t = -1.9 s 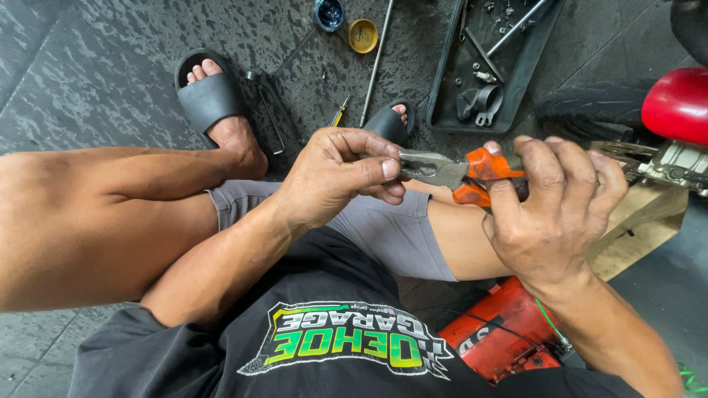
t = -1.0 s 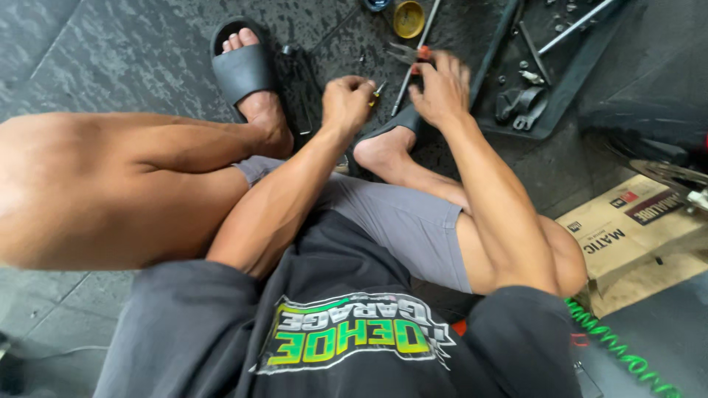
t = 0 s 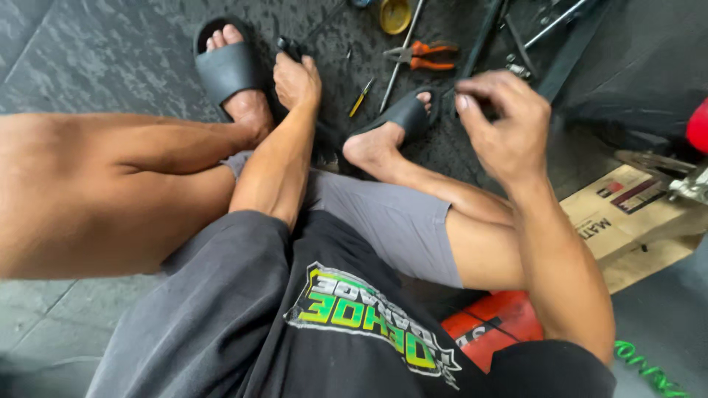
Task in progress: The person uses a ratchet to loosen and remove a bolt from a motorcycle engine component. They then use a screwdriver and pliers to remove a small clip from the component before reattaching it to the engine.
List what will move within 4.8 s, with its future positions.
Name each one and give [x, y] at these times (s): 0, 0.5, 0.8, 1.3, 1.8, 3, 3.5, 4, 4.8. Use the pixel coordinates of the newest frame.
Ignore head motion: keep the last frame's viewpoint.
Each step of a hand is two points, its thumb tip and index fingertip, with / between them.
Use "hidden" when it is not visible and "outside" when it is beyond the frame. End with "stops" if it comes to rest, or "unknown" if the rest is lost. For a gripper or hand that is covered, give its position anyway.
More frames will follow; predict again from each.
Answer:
black kick-start lever: [299, 80] [420, 70] [426, 80] [438, 71] [463, 94] [456, 109] [399, 98] [300, 122] [348, 94]
small metal clip: [408, 97] [492, 127] [483, 126] [487, 127] hidden [484, 142] hidden hidden hidden
left hand: [309, 46]/[287, 52] [463, 86]/[451, 72] [460, 113]/[467, 89] [471, 104]/[473, 87] [465, 121]/[484, 102] [461, 140]/[477, 109] [400, 100]/[397, 82] [320, 128]/[313, 99] [358, 110]/[353, 88]
right hand: [467, 101]/[466, 89] [495, 136]/[506, 126] [482, 131]/[495, 119] [483, 131]/[499, 123] [476, 148]/[491, 125] [483, 143]/[500, 132] [483, 108]/[494, 92] [390, 87]/[395, 79] [511, 33]/[517, 28]

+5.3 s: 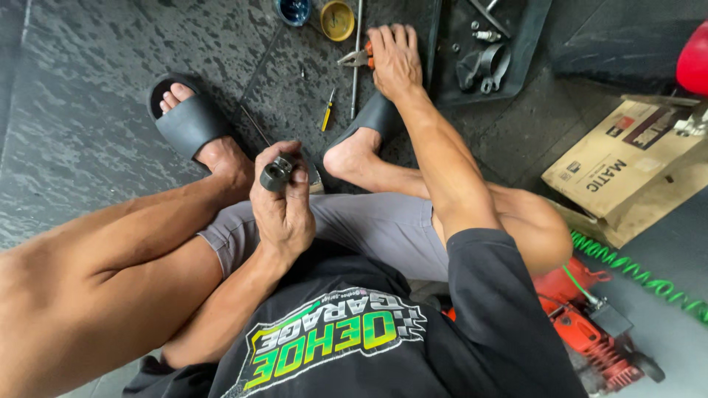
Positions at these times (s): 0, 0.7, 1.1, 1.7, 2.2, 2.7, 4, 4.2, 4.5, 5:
orange-handled pliers: [367, 56] [318, 80] stops
black kick-start lever: [281, 175] [281, 150] [286, 97] [293, 100] [288, 178] [275, 203] [300, 210] [278, 204] [249, 214] [233, 213]
small metal clip: hidden hidden hidden hidden [345, 171] [370, 205] [358, 203] hidden hidden hidden
left hand: [302, 169]/[295, 149] [296, 147]/[293, 128] [302, 92]/[297, 77] [326, 94]/[308, 55] [336, 184]/[321, 138] [336, 217]/[336, 182] [344, 217]/[337, 182] [337, 217]/[320, 182] [313, 239]/[288, 207] [306, 230]/[273, 202]
right hand: [375, 59]/[369, 23] outside outside outside [354, 169]/[350, 159] [382, 212]/[373, 187] [368, 205]/[359, 189] [373, 180]/[363, 165] [328, 125]/[335, 111] [324, 105]/[331, 91]

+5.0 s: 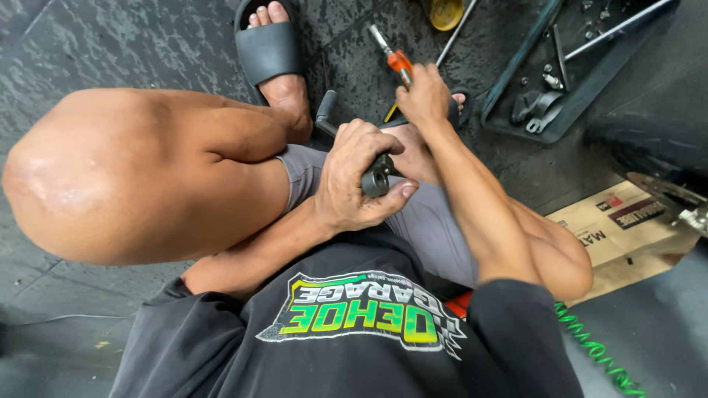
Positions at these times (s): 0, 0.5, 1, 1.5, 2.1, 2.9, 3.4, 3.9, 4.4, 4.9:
orange-handled pliers: [399, 63] [455, 203] [444, 195] [434, 205] [430, 229] [435, 235] [436, 230] [434, 227] stops
black kick-start lever: [348, 146] [344, 130] [340, 128] [336, 128] [341, 138] [344, 141] [345, 139] stops
left hand: [411, 187]/[397, 149] [426, 196]/[405, 107] [431, 216]/[412, 114] [433, 208]/[410, 151] [422, 228]/[405, 196] [421, 242]/[408, 205] [422, 241]/[408, 202] [423, 239]/[408, 199] stops
right hand: [401, 85]/[412, 75] [449, 253]/[428, 201] [448, 246]/[427, 198] [435, 249]/[415, 210] [412, 246]/[424, 229] [414, 251]/[428, 219] [415, 247]/[426, 214] [415, 244]/[424, 209] [423, 243]/[429, 213] [420, 241]/[426, 204]

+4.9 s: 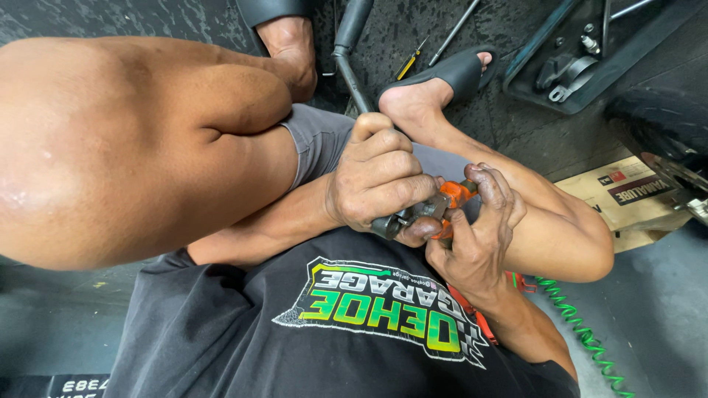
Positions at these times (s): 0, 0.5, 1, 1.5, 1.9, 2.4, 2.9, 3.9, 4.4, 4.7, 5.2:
orange-handled pliers: [450, 203] [451, 193] [432, 70] outside stops
black kick-start lever: [364, 106] [363, 103] [368, 120] [478, 63] [662, 163] outside outside outside outside outside outside
left hand: [447, 227]/[435, 183] [450, 226]/[436, 178] [419, 204]/[415, 145] [453, 79]/[475, 78] outside outside unknown
right hand: [431, 221]/[443, 185] [433, 213]/[444, 186] [429, 108]/[430, 84] [485, 35]/outside [620, 153]/[627, 125] outside outside unknown

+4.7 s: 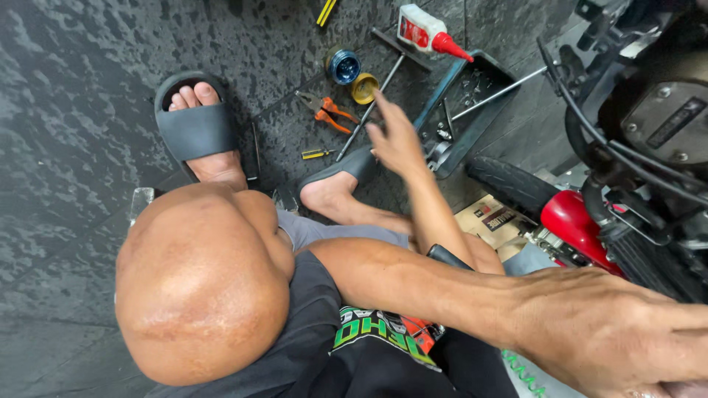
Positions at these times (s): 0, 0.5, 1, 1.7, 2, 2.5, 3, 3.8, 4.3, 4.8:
black kick-start lever: [531, 304] [532, 316] [565, 321] [563, 312] [580, 297] [578, 194] [542, 200] [541, 205] [516, 208] [530, 202]
left hand: [677, 393]/[697, 369] [660, 383]/outside [654, 376]/outside [658, 362]/outside [676, 341]/outside [621, 202]/[644, 177] [600, 229]/[640, 208] [598, 221]/[623, 199] [572, 238]/[596, 228] [577, 215]/[607, 206]
right hand: [368, 121]/[375, 80] [332, 98]/[338, 68] outside outside outside [694, 163]/outside [618, 240]/[683, 220] [605, 232]/[642, 221] [574, 257]/[602, 243] outside

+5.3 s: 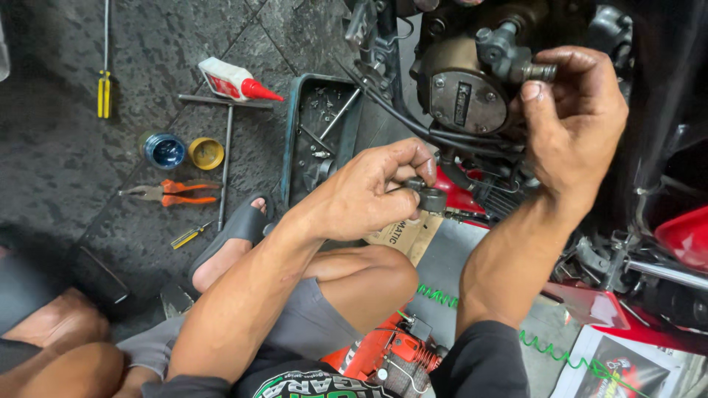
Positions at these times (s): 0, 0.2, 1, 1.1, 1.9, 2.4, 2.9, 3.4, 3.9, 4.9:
black kick-start lever: [371, 208] [366, 190] [372, 117] [377, 112] [439, 151] [469, 143] [483, 136] [487, 126] [469, 129] [440, 141]
left hand: [410, 203]/[430, 181] [408, 186]/[425, 163] [395, 122]/[414, 97] [399, 118]/[415, 91] [466, 116]/[471, 93] [497, 127]/[494, 101] [508, 119]/[504, 92] [509, 114]/[500, 82] [495, 116]/[487, 83] [465, 125]/[458, 98]
right hand: [532, 83]/[548, 63] [536, 80]/[551, 68] [535, 84]/[556, 73] [536, 85]/[560, 74] [552, 88]/[569, 76] [561, 93]/[572, 79] [567, 94]/[574, 81] [565, 90]/[573, 80] [562, 90]/[572, 77] [542, 86]/[564, 65]

